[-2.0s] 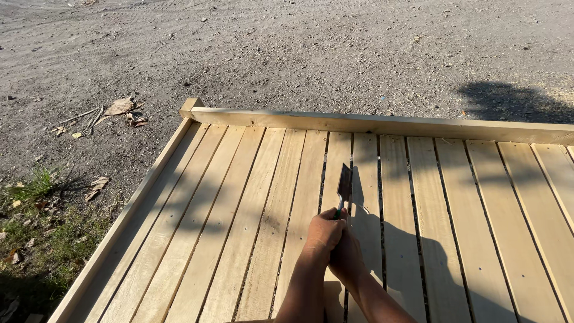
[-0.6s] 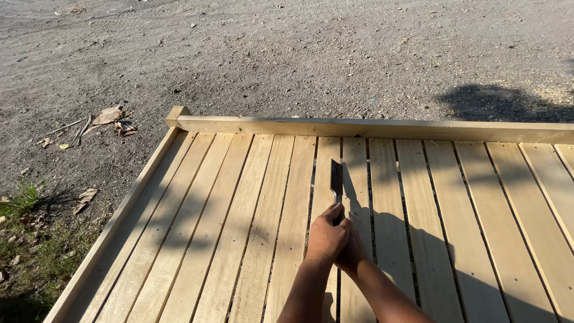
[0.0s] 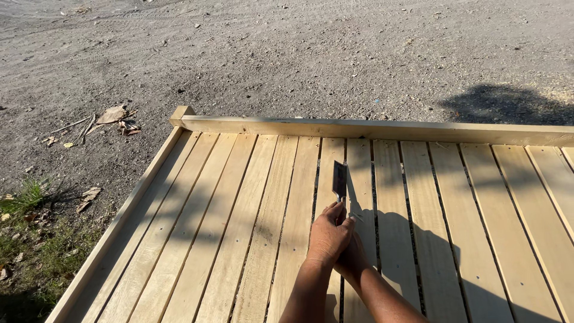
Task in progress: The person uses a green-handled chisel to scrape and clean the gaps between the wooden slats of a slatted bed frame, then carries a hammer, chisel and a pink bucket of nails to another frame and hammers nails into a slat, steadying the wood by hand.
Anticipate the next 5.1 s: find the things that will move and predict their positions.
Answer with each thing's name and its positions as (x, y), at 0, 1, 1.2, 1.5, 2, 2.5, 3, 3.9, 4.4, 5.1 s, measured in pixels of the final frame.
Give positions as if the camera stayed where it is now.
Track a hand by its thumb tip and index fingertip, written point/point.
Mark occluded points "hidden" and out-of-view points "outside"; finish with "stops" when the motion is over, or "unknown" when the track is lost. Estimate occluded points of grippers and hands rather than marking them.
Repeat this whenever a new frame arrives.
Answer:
green-handled chisel: (340, 200) (338, 196) (338, 192) (336, 182) (335, 180) (336, 181) (337, 187) (336, 181) (337, 180) (341, 183)
left hand: (352, 219)/(342, 203) (346, 205)/(337, 200) (343, 198)/(333, 192) (339, 185)/(341, 186) (336, 187)/(334, 183) (336, 191)/(333, 184) (333, 200)/(333, 193) (337, 188)/(336, 189) (350, 194)/(339, 195) (361, 196)/(345, 200)
right hand: (321, 241)/(331, 219) (347, 199)/(330, 214) (342, 195)/(330, 214) (335, 181)/(323, 197) (339, 180)/(328, 197) (339, 181)/(330, 195) (343, 186)/(328, 207) (349, 193)/(327, 193) (327, 208)/(331, 185) (355, 192)/(337, 186)

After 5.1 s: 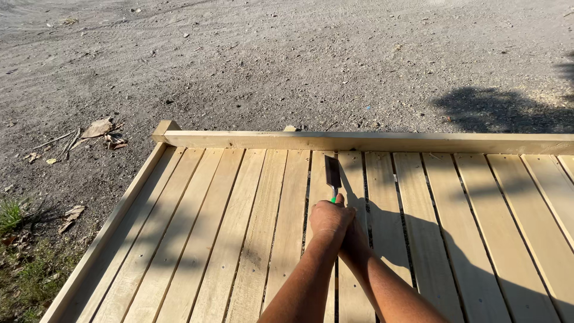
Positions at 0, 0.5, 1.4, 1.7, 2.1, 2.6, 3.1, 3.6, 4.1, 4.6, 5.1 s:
green-handled chisel: (334, 196) (331, 215) (325, 198) (326, 182) (337, 182) (334, 224) (337, 254) (337, 258) (331, 236) (328, 232) (327, 230)
left hand: (355, 209)/(338, 214) (348, 235)/(335, 237) (341, 213)/(324, 210) (334, 186)/(327, 187) (355, 201)/(338, 186) (327, 264)/(318, 266) (312, 280)/(304, 265) (305, 251)/(306, 242) (341, 245)/(330, 231) (331, 241)/(332, 232) (325, 235)/(332, 238)
right hand: (349, 204)/(330, 199) (347, 228)/(332, 223) (340, 205)/(330, 199) (332, 181)/(320, 178) (348, 186)/(338, 188) (336, 223)/(331, 233) (338, 265)/(331, 272) (336, 276)/(329, 273) (328, 255)/(319, 258) (321, 253)/(316, 252) (326, 241)/(313, 253)

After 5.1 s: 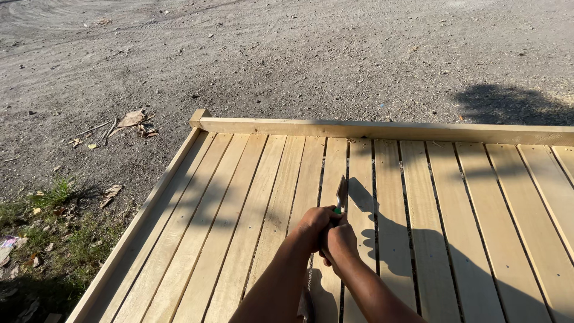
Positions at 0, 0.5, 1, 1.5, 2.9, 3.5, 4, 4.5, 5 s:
green-handled chisel: (339, 208) (339, 202) (337, 205) (339, 193) (340, 191) (338, 197) (342, 193) (347, 185) (364, 182)
left hand: (337, 213)/(343, 217) (336, 205)/(341, 212) (335, 208)/(341, 214) (336, 193)/(343, 200) (335, 194)/(343, 201) (333, 204)/(339, 210) (336, 197)/(345, 200) (334, 187)/(343, 191) (364, 205)/(360, 199)
right hand: (337, 217)/(326, 227) (337, 212)/(327, 217) (337, 210)/(326, 224) (344, 189)/(328, 208) (343, 192)/(330, 204) (341, 196)/(325, 213) (345, 193)/(331, 212) (343, 191)/(340, 188) (371, 183)/(361, 200)

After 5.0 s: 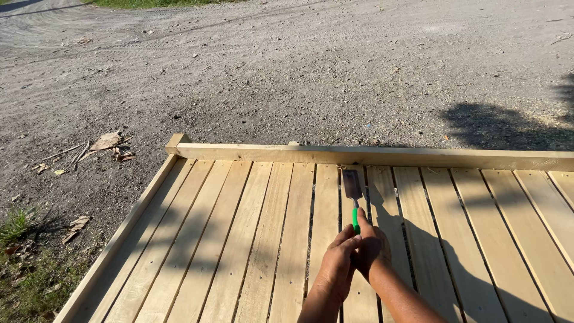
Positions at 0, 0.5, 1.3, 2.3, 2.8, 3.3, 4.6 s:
left hand: (357, 236)/(352, 228) (349, 241)/(342, 227) (352, 246)/(337, 237) (356, 237)/(352, 221) (364, 243)/(358, 223) (368, 247)/(360, 230) (372, 250)/(363, 230)
right hand: (363, 211)/(353, 228) (352, 206)/(346, 231) (349, 228)/(356, 201) (350, 218)/(359, 194) (357, 223)/(366, 199) (361, 228)/(370, 203) (360, 219)/(370, 195)

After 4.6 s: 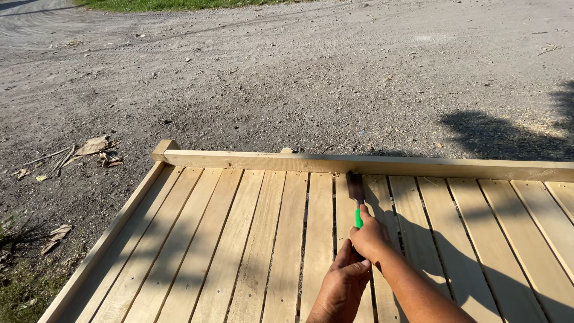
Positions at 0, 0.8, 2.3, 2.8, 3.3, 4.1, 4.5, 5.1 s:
green-handled chisel: (358, 210) (373, 211) (308, 253) (295, 263) (309, 251) (366, 228) (420, 212) outside
left hand: (366, 262)/(357, 240) (383, 275)/(370, 248) (332, 269)/(316, 257) (323, 273)/(303, 260) (329, 258)/(318, 249) (357, 210)/(358, 201) (424, 216)/(410, 197) outside
right hand: (354, 228)/(364, 204) (371, 232)/(378, 205) (318, 276)/(314, 254) (306, 299)/(307, 270) (321, 262)/(314, 267) (358, 205)/(350, 215) (434, 214)/(410, 222) outside

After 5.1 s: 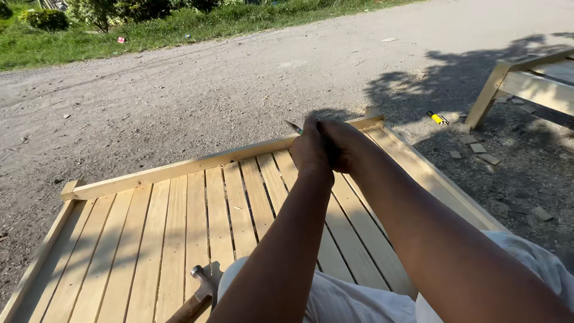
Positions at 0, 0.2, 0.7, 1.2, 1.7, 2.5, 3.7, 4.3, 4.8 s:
green-handled chisel: (304, 134) (326, 132) (394, 128) (272, 162) (214, 194) (200, 239) (195, 253) (136, 305) outside
wooden-handled claw hammer: (185, 313) (185, 313) (185, 313) (185, 313) (185, 313) outside (201, 319) outside outside
left hand: (311, 114)/(323, 133) (354, 107)/(359, 127) (416, 115)/(417, 126) (287, 154)/(290, 158) (223, 188)/(232, 194) (212, 292)/(206, 292) (221, 292)/(214, 296) outside/(158, 318) outside
right hand: (314, 124)/(305, 136) (346, 118)/(339, 132) (404, 123)/(400, 135) (284, 160)/(279, 167) (226, 198)/(222, 201) (198, 250)/(204, 238) (193, 264)/(190, 251) outside/(143, 319) outside

